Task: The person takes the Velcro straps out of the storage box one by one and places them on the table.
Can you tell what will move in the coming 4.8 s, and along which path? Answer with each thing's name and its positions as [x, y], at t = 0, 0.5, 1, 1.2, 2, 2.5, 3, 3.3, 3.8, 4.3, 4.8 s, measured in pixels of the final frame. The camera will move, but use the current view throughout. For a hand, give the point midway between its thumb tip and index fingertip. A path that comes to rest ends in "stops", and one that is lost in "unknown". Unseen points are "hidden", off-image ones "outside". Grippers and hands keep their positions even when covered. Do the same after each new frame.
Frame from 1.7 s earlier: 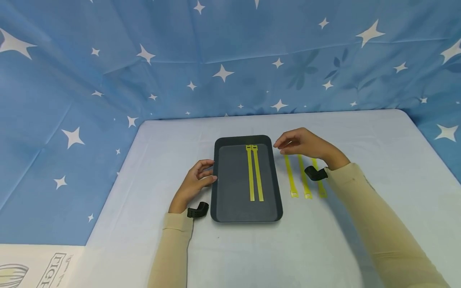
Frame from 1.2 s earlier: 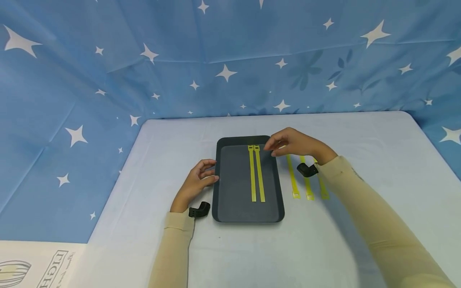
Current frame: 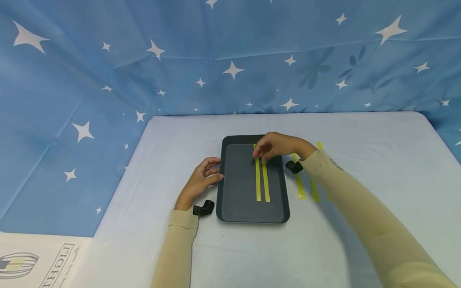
yellow Velcro strap: [258, 173] [257, 172] [258, 172] [254, 169] [257, 146] [266, 143] [279, 147] [289, 146] [305, 149] [317, 153] [328, 157]
right hand: [262, 159] [259, 161] [259, 163] [259, 161] [263, 148] [271, 148] [285, 149] [295, 148] [309, 150] [322, 153] [333, 156]

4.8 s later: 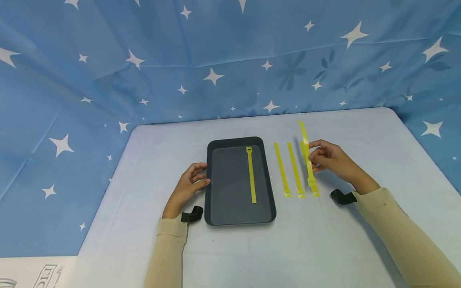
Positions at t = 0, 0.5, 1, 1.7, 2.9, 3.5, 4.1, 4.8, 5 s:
yellow Velcro strap: [308, 154] [315, 158] [320, 165] stops
right hand: [312, 153] [320, 157] [323, 163] [324, 167] [320, 156] [305, 151] [290, 149] [274, 150] [271, 150]

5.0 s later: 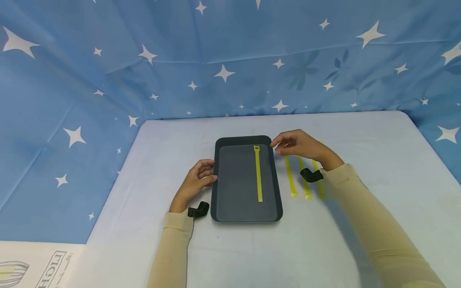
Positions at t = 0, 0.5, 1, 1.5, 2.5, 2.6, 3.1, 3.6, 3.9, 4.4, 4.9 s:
yellow Velcro strap: [259, 173] [259, 173] [259, 173] [259, 173] [253, 173] [252, 170] [253, 151] [258, 145] [266, 151] [277, 156] [290, 157]
right hand: [279, 150] [270, 152] [263, 155] [260, 162] [259, 166] [258, 165] [255, 150] [262, 150] [270, 153] [282, 155] [294, 154]

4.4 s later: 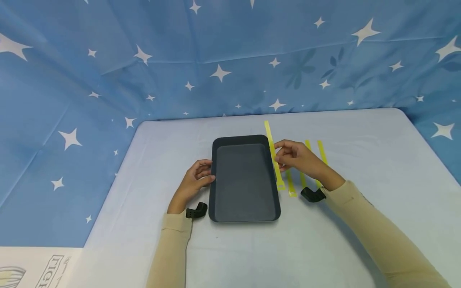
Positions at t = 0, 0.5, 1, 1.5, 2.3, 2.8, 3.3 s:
yellow Velcro strap: [274, 155] [287, 156] [302, 155] [314, 153] [333, 157] [337, 162] [340, 167]
right hand: [279, 155] [291, 153] [307, 152] [318, 151] [337, 155] [341, 160] [343, 163]

